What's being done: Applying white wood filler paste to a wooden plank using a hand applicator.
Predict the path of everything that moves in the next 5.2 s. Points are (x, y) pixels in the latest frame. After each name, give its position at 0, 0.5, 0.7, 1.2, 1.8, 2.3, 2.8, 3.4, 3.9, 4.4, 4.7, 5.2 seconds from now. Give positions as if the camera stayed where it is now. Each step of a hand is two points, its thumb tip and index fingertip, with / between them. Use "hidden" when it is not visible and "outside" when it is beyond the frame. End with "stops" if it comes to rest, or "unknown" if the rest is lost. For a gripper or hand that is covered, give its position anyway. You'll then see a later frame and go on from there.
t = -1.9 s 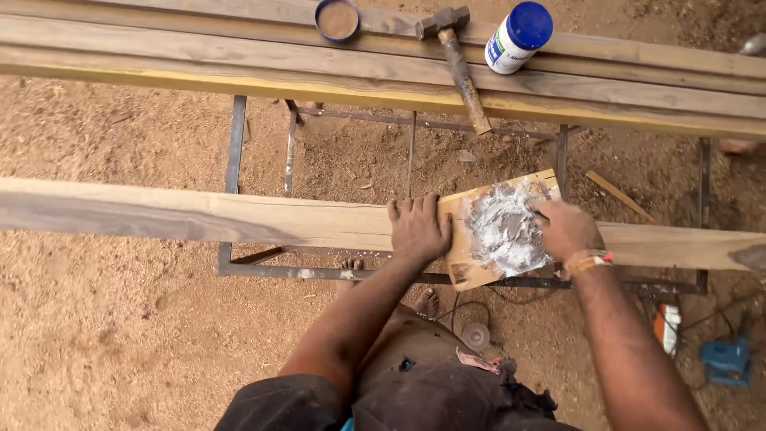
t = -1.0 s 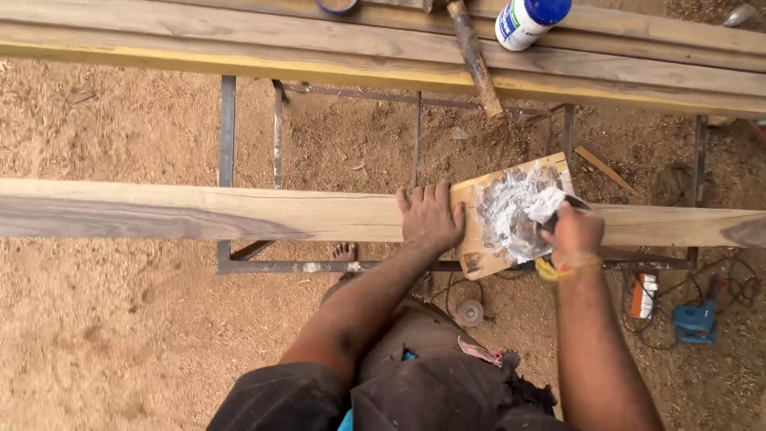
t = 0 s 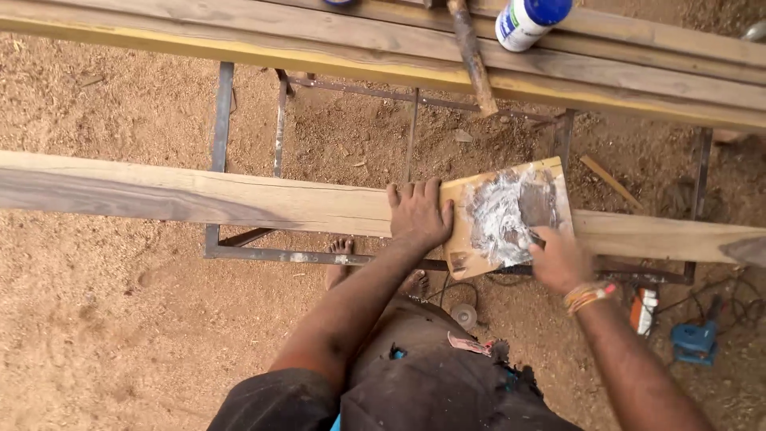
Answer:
putty scraper with black grip: (533, 237) (523, 221) (504, 222) (523, 197) (516, 220) (512, 264) (521, 229) (510, 203) (527, 194) (507, 229) (498, 266) (482, 223)
right hand: (531, 243)/(527, 236) (547, 213)/(539, 211) (519, 223)/(516, 210) (527, 205)/(520, 198) (545, 245)/(513, 252) (524, 275)/(506, 256) (515, 233)/(517, 227) (512, 212)/(516, 202) (527, 199)/(518, 194) (514, 241)/(497, 239) (508, 266)/(500, 250) (490, 223)/(479, 224)

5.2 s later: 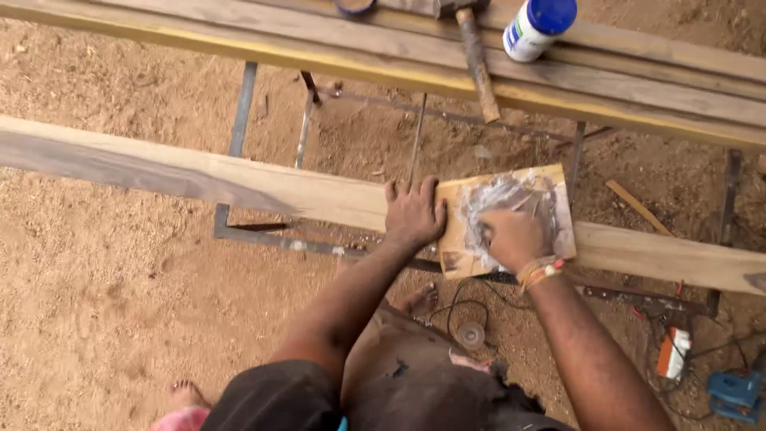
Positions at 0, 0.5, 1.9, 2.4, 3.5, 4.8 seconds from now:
square wooden mixing board with filler: (505, 221) (503, 224) (490, 226) (490, 226) (490, 227) (493, 231)
putty scraper with black grip: (487, 230) (487, 264) (507, 221) (509, 187) (523, 221) (520, 225)
right hand: (495, 229)/(484, 230) (497, 268)/(495, 250) (503, 230)/(509, 213) (511, 194)/(506, 194) (520, 230)/(521, 233) (526, 238)/(509, 240)

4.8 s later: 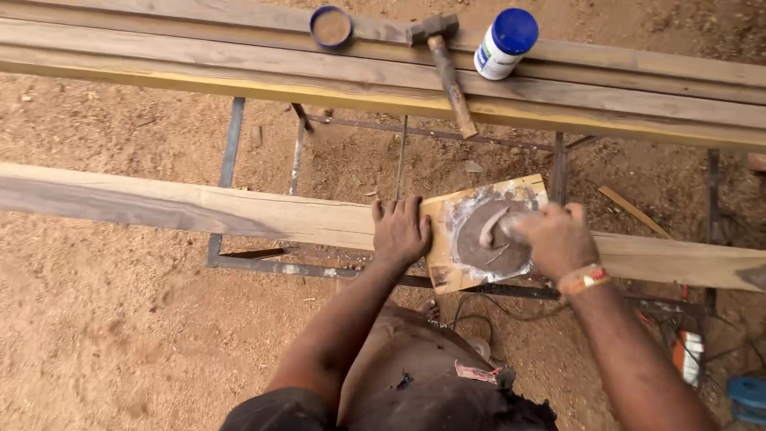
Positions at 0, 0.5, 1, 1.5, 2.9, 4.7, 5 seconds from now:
square wooden mixing board with filler: (487, 233) (485, 234) (478, 231) (478, 234) (492, 249) (590, 63) (617, 38)
putty scraper with black grip: (512, 225) (516, 209) (496, 221) (508, 202) (506, 232) hidden (589, 309)
left hand: (427, 215)/(415, 196) (427, 218)/(413, 199) (426, 218)/(413, 201) (426, 220)/(412, 201) (426, 225)/(413, 206) (504, 105)/(499, 117) (481, 99)/(467, 120)
right hand: (519, 237)/(503, 240) (525, 219)/(513, 218) (499, 242)/(496, 238) (513, 208)/(511, 215) (512, 256)/(497, 245) unknown

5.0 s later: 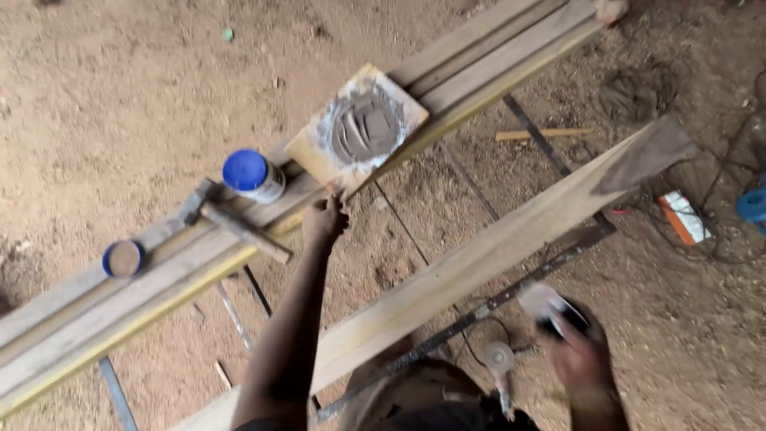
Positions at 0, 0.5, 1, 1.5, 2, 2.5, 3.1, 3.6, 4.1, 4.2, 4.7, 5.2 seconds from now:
putty scraper with black grip: (552, 310) (531, 255) (584, 216) (524, 242) (474, 257) (506, 237) (531, 232) (592, 193) (623, 188) (641, 168) (610, 211) (570, 224)
left hand: (341, 198)/(346, 217) (398, 340)/(375, 304) (400, 337)/(376, 302) (398, 325)/(371, 303) (377, 314)/(358, 301) (369, 308)/(354, 296) (372, 308)/(357, 297) (364, 306)/(346, 295) (362, 316)/(348, 302) (363, 318)/(350, 302) (367, 319)/(354, 305) (373, 318)/(360, 304)
right hand: (561, 318)/(552, 300) (552, 258)/(534, 257) (587, 229)/(579, 216) (516, 250)/(516, 251) (557, 221)/(575, 211) (521, 239)/(525, 239) (540, 224)/(538, 225) (596, 195)/(580, 208) (616, 195)/(608, 196) (631, 180)/(623, 177) (619, 219)/(605, 211) (575, 227)/(573, 227)

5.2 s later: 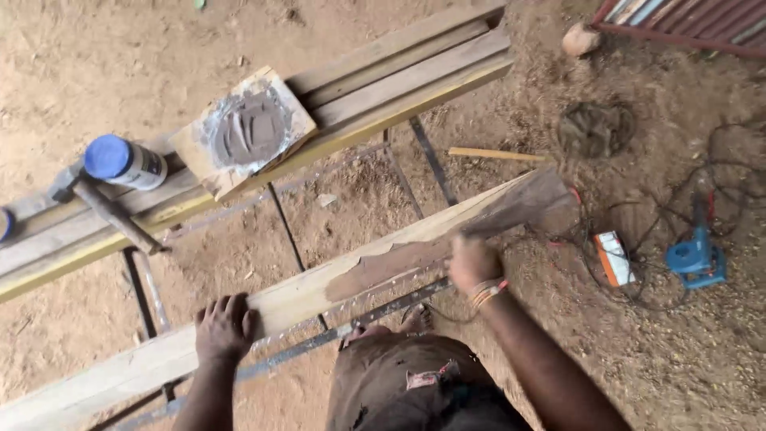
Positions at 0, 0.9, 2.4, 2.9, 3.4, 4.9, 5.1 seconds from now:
putty scraper with black grip: (461, 247) (541, 210) (553, 220) (541, 203) (577, 194) (525, 193) (452, 221)
left hand: (253, 312)/(246, 297) (241, 323)/(233, 310) (238, 323)/(229, 308) (241, 323)/(233, 310) (233, 325)/(225, 314) (241, 322)/(232, 312) (239, 319)/(229, 306)
right hand: (463, 250)/(464, 251) (542, 235)/(531, 212) (576, 233)/(549, 211) (542, 216)/(532, 208) (566, 205)/(563, 194) (521, 201)/(520, 201) (459, 226)/(459, 225)

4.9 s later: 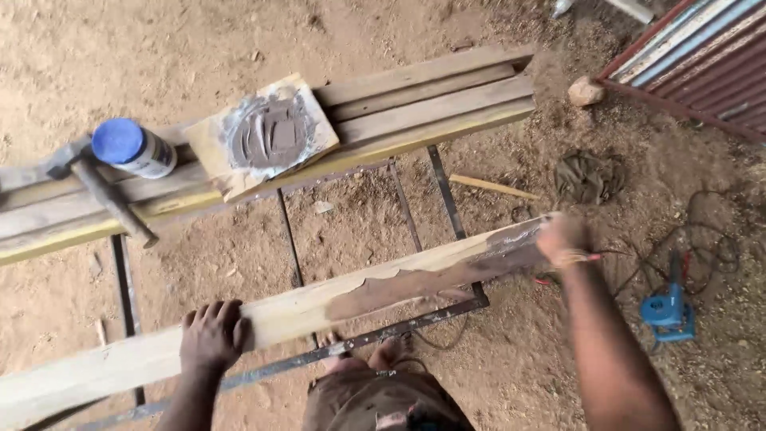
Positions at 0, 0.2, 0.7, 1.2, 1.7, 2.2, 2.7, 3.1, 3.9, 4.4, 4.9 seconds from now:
putty scraper with black grip: (548, 223) (472, 241) (530, 233) (542, 228) (551, 226) (553, 218) (549, 220) (535, 231) (483, 228) (446, 277) (488, 253)
left hand: (247, 317)/(238, 306) (245, 315)/(236, 299) (240, 317)/(233, 303) (236, 318)/(227, 304) (231, 322)/(225, 308) (235, 319)/(227, 304) (233, 322)/(227, 305) (235, 323)/(229, 306) (238, 327)/(232, 308) (243, 311)/(239, 292) (254, 304)/(246, 288)
right hand: (544, 230)/(542, 229) (478, 246)/(478, 245) (536, 241)/(522, 228) (556, 244)/(537, 227) (548, 237)/(543, 227) (562, 216)/(541, 215) (571, 226)/(543, 216) (530, 238)/(529, 232) (486, 224)/(477, 221) (470, 277)/(455, 260) (486, 248)/(491, 251)

